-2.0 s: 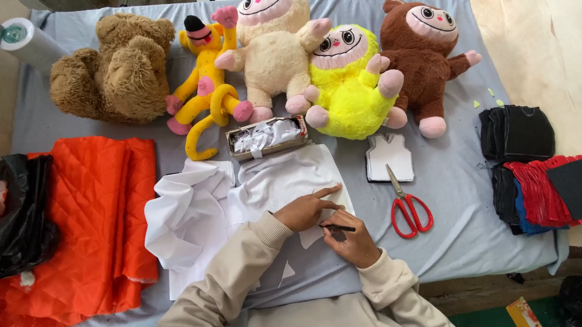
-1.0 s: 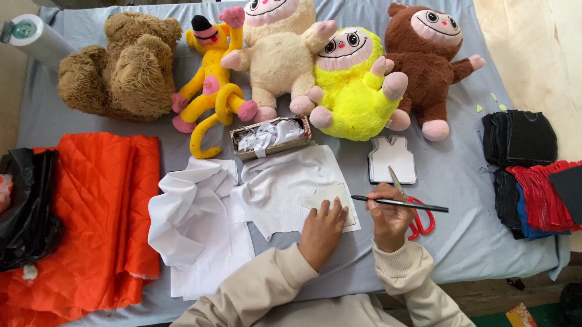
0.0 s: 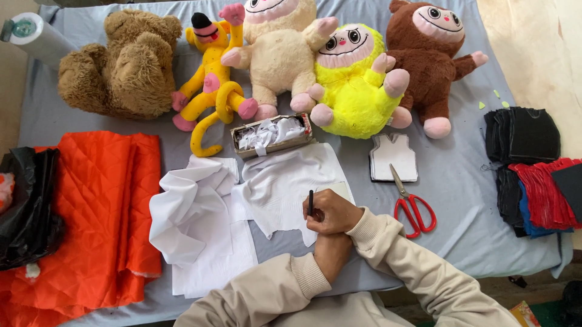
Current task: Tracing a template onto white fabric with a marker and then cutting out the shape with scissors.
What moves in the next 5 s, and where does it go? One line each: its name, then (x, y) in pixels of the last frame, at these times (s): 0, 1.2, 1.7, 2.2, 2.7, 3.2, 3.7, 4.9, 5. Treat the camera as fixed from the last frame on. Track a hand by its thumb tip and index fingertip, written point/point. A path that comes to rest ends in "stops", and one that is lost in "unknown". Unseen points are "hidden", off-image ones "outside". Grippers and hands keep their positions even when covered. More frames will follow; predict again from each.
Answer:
black marker: (311, 204) (307, 202) (308, 199) (311, 196) (312, 194) (314, 192) (317, 190) (311, 194) (310, 194)
left hand: (340, 235)/(343, 218) (339, 235)/(343, 231) (338, 236)/(342, 237) (338, 236)/(343, 241) (339, 235)/(341, 235) (340, 236)/(341, 236) (340, 235)/(341, 227) stops
right hand: (306, 220)/(306, 219) (303, 216)/(304, 216) (307, 213)/(304, 214) (308, 211)/(306, 211) (309, 210)/(306, 210) (311, 208)/(309, 208) (313, 205)/(312, 206) (311, 205)/(309, 204) (309, 205)/(307, 204)

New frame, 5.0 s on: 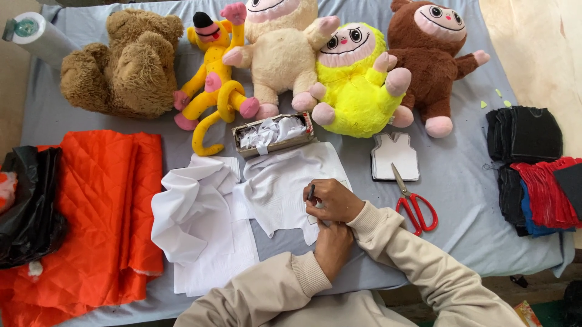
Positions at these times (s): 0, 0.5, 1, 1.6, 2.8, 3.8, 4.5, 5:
black marker: (311, 193) (310, 191) (311, 190) (312, 187) (314, 177) (317, 176) (322, 175) (322, 172)
left hand: (340, 233)/(341, 230) (342, 233)/(344, 226) (343, 235)/(344, 225) (342, 235)/(345, 219) (345, 234)/(347, 212) (346, 233)/(347, 215) (345, 232)/(348, 208) (345, 229)/(347, 205)
right hand: (310, 204)/(308, 203) (307, 203)/(305, 200) (308, 202)/(304, 200) (307, 198)/(303, 197) (306, 190)/(303, 189) (310, 188)/(308, 188) (316, 187)/(313, 188) (316, 187)/(314, 187)

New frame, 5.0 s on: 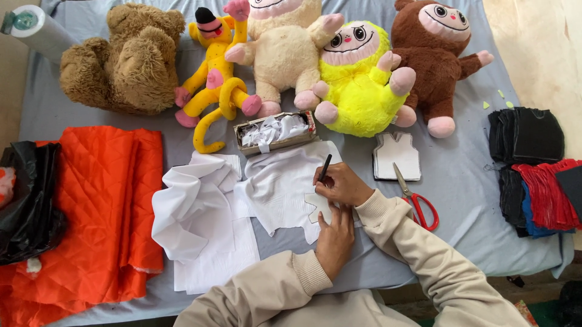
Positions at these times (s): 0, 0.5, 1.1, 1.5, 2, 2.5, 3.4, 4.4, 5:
black marker: (324, 171) (323, 168) (326, 161) (332, 160) (339, 161) (339, 161) (354, 158) (362, 159) (370, 159)
right hand: (318, 186)/(316, 186) (317, 183)/(317, 184) (321, 177)/(320, 178) (326, 175)/(326, 176) (331, 175)/(331, 174) (331, 175)/(330, 175) (345, 173)/(343, 173) (349, 173)/(348, 173) (356, 171)/(353, 172)

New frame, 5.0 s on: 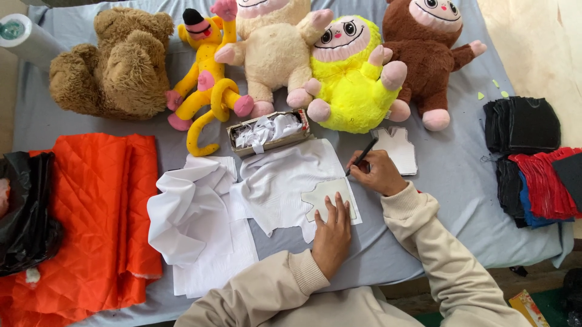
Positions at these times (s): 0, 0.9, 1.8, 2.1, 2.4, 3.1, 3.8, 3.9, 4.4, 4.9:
black marker: (362, 156) (353, 185) stops
red-handled scissors: (405, 192) (404, 194) (392, 198) (380, 203) (360, 201) (360, 206) (358, 229) (359, 232) (358, 225) (355, 225)
left hand: (345, 225)/(348, 202) (304, 199)/(297, 174) (297, 183)/(303, 168) (320, 199)/(318, 195) (321, 198)/(314, 201) (313, 241)/(300, 231) (307, 190)/(287, 161) (313, 195)/(291, 162) (319, 204)/(303, 167) (317, 202)/(302, 165)
right hand: (351, 168)/(349, 169) (396, 208)/(406, 197) (380, 210)/(393, 198) (360, 210)/(363, 195) (345, 205)/(351, 203) (333, 209)/(343, 207) (358, 236)/(347, 242) (366, 244)/(347, 245) (353, 242)/(351, 240) (353, 237)/(354, 243)

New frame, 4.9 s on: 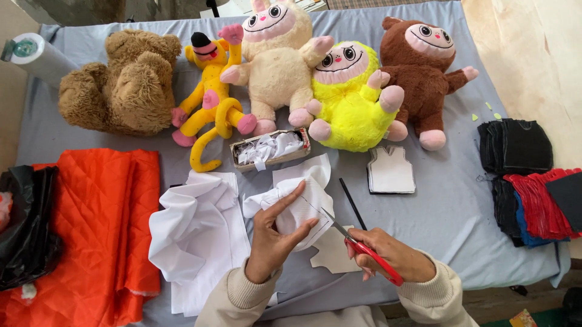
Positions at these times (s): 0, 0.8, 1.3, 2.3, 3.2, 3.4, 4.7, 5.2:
red-handled scissors: (355, 243) (353, 241) (352, 245) (347, 242) stops
left hand: (317, 220)/(303, 183) (317, 220)/(304, 180) (318, 224)/(304, 181) (324, 227)/(313, 185) (323, 224)/(310, 180) (324, 228)/(309, 179) (310, 211)/(302, 182) (317, 222)/(310, 184)
right hand: (353, 255)/(353, 260) (358, 259)/(355, 264) (349, 259)/(349, 261) (345, 257)/(344, 255) (343, 249)/(344, 256) (336, 248)/(342, 253) (338, 247)/(346, 254) (342, 250)/(344, 255)

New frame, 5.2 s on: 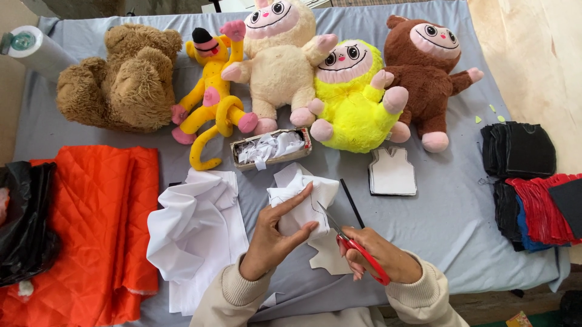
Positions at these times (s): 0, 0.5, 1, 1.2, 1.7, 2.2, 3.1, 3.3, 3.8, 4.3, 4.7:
small white fabric piece: (300, 203) (300, 202) (302, 202) (302, 202) (303, 202) (303, 203) (301, 201) (301, 200) (304, 203) (306, 210) (309, 211)
red-handled scissors: (346, 240) (348, 242) (344, 242) (345, 242) (342, 245) (340, 246) (345, 242) (348, 244) (355, 247) stops
left hand: (319, 224)/(312, 186) (315, 227)/(311, 185) (321, 229)/(312, 185) (323, 231)/(315, 186) (325, 228)/(309, 184) (325, 228)/(309, 185) (312, 222)/(307, 195) (310, 220)/(302, 192) (310, 228)/(311, 193) (316, 240)/(320, 203) (322, 245)/(327, 200)
right hand: (343, 253)/(344, 257) (345, 257)/(348, 258) (342, 254)/(341, 256) (343, 255)/(338, 257) (340, 249)/(334, 258) (337, 247)/(331, 259) (341, 250)/(341, 258) (344, 254)/(347, 261) (353, 263)/(361, 264) (358, 269)/(364, 265) (358, 270)/(362, 265)

